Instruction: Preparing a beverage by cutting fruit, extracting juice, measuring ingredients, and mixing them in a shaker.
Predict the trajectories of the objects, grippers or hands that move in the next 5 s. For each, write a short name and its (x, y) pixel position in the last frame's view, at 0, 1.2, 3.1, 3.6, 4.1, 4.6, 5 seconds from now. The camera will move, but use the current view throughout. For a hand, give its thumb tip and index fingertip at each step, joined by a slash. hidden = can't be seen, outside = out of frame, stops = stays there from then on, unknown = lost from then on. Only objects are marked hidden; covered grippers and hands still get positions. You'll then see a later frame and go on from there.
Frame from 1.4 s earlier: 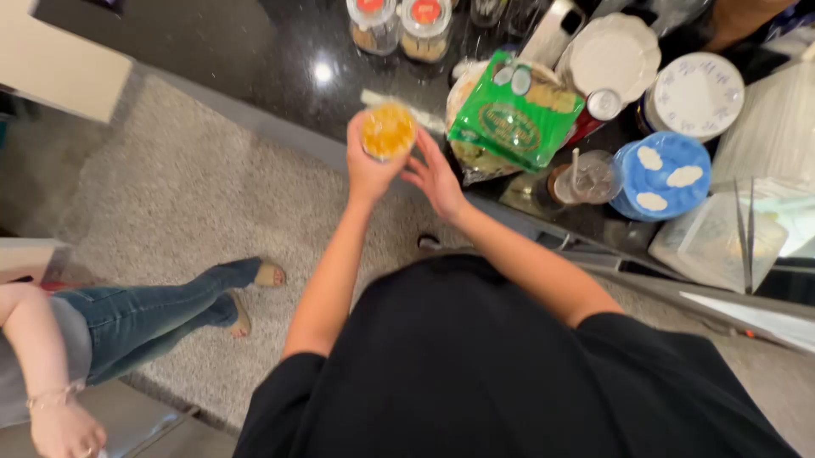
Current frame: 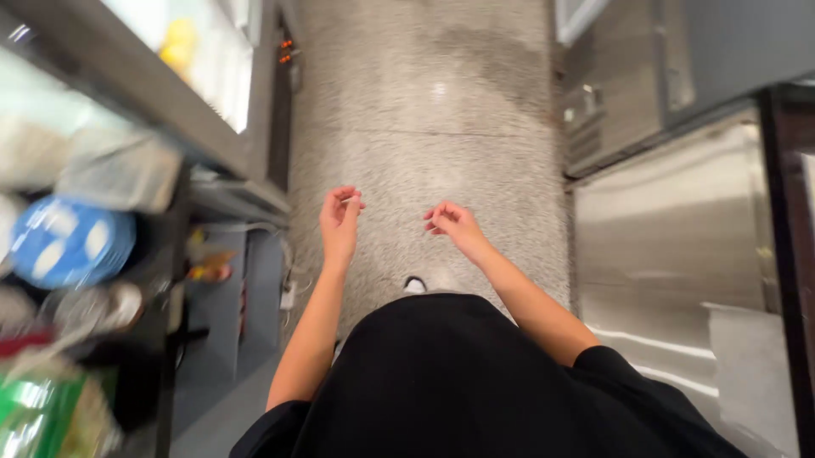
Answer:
left hand: (359, 200)/(357, 193) outside outside outside outside outside outside
right hand: (436, 219)/(436, 223) (406, 3)/(403, 8) outside outside outside outside outside

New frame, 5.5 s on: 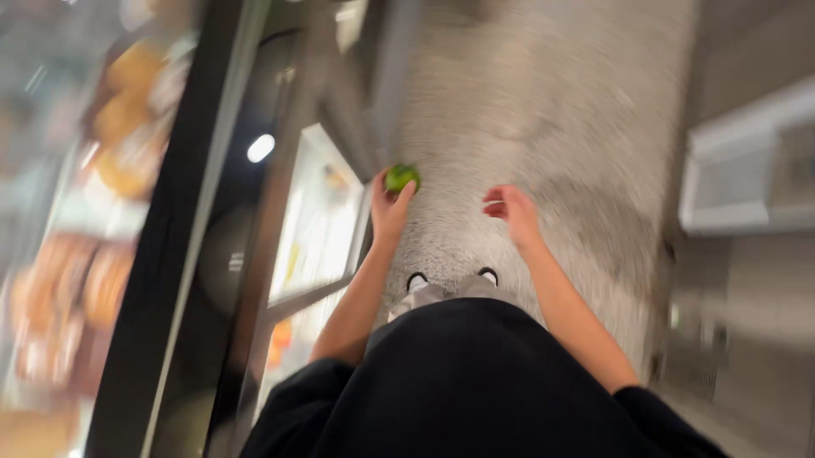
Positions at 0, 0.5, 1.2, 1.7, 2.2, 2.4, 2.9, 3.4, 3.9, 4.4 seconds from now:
green lime: (401, 179) (567, 307) outside outside outside outside outside outside outside outside
left hand: (415, 184)/(397, 164) (573, 291)/(579, 295) (732, 453)/(729, 435) outside/(803, 341) outside outside outside outside outside outside
right hand: (508, 189)/(491, 192) (578, 331)/(590, 315) outside (808, 367)/outside outside outside outside outside outside outside

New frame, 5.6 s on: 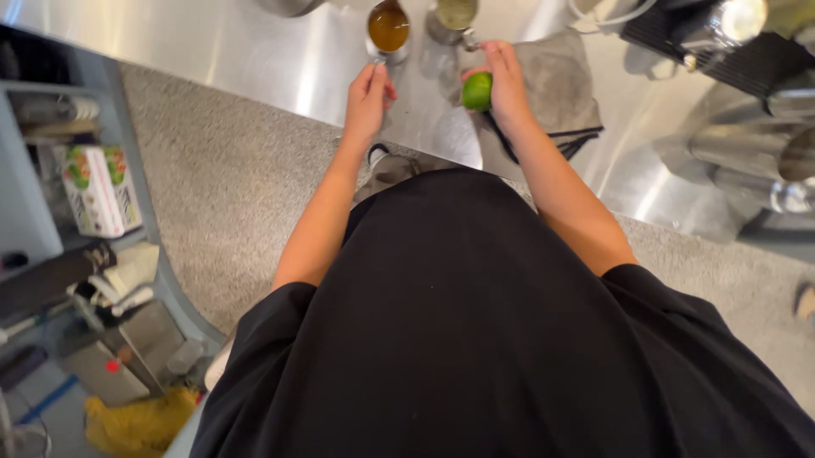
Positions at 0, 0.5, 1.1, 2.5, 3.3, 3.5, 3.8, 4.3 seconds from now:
green lime: (478, 90) (462, 101) (431, 81) (422, 70) stops
steel shaker tin: hidden hidden hidden outside outside outside outside (586, 82)
steel shaker strainer lid: hidden hidden hidden outside (749, 19) (733, 17) (747, 28) hidden
left hand: (381, 66)/(389, 87) (430, 93)/(444, 94) (440, 81)/(422, 56) (671, 5)/outside outside outside outside (592, 142)/(579, 34)
right hand: (490, 45)/(480, 44) (469, 109)/(485, 75) (636, 54)/(647, 42) outside (766, 6)/(803, 2) (739, 11)/(777, 1) (761, 41)/(779, 31) (616, 114)/(615, 51)

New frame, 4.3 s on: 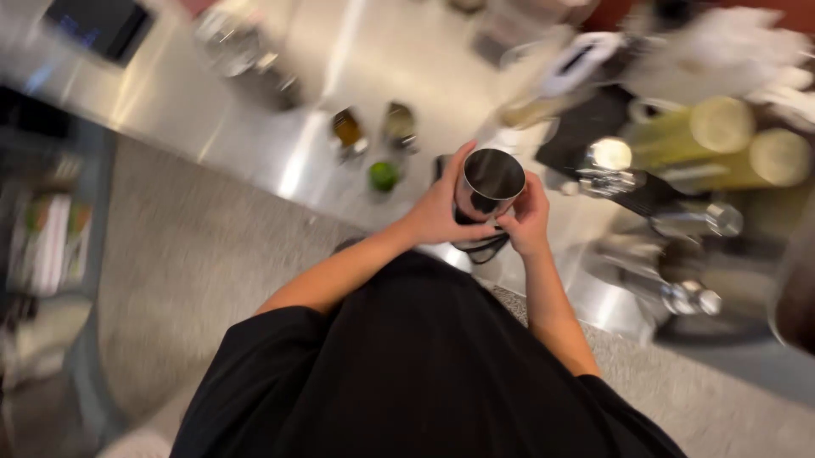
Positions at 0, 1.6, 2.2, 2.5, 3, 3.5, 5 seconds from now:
small steel pitcher of amber liquid: (348, 131) (120, 49) (125, 38) stops
steel shaker tin: (488, 186) (22, 16) outside stops
left hand: (490, 231)/(476, 151) (59, 16)/(53, 21) (80, 81)/(37, 24) (76, 86)/(58, 36) (151, 122)/(199, 119) (301, 100)/(331, 117) outside
right hand: (515, 214)/(516, 169) (121, 73)/(112, 22) (145, 58)/(155, 31) (123, 61)/(137, 43) (262, 159)/(264, 155) (401, 144)/(409, 140) outside

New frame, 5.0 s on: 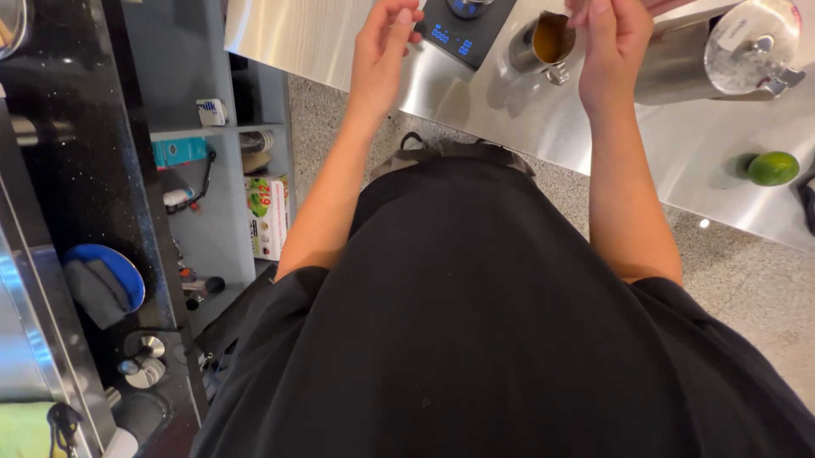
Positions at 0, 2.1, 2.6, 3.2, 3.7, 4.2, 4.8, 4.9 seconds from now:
stainless steel fridge door: hidden hidden hidden hidden (415, 125) (405, 115) (325, 188) (306, 192)
left hand: (405, 16)/(416, 8) (406, 20)/(409, 1) (427, 54)/(433, 48) (459, 162)/(453, 155) (450, 171)/(448, 145) (446, 168)/(439, 149) (356, 230)/(358, 224) (349, 204)/(345, 194)

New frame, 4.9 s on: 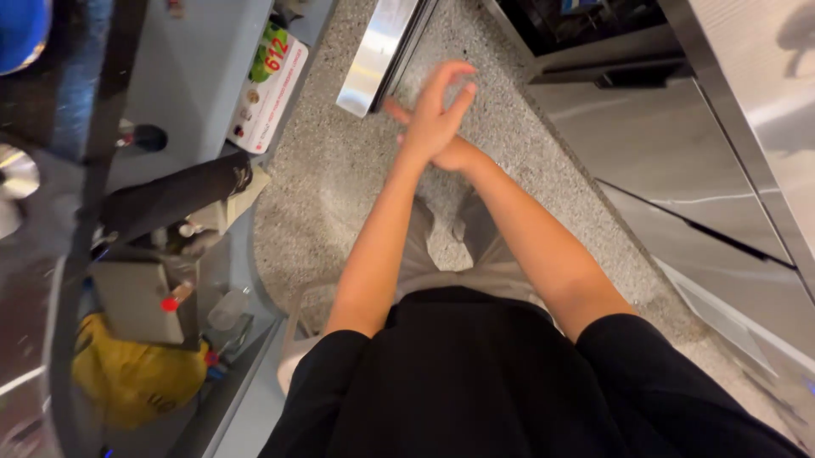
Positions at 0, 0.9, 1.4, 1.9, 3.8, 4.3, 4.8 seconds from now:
stainless steel fridge door: (386, 51) (367, 65) (367, 65) (367, 65) (367, 65) (367, 65) outside
larger steel pitcher of yellow-green juice: hidden hidden hidden (539, 29) hidden (532, 163) (725, 138)
left hand: (473, 92)/(472, 75) (430, 97)/(413, 65) (429, 80)/(418, 52) (431, 84)/(426, 63) (443, 133)/(429, 106) (453, 133)/(438, 99) (540, 117)/(507, 87)
right hand: (415, 142)/(405, 106) outside unknown

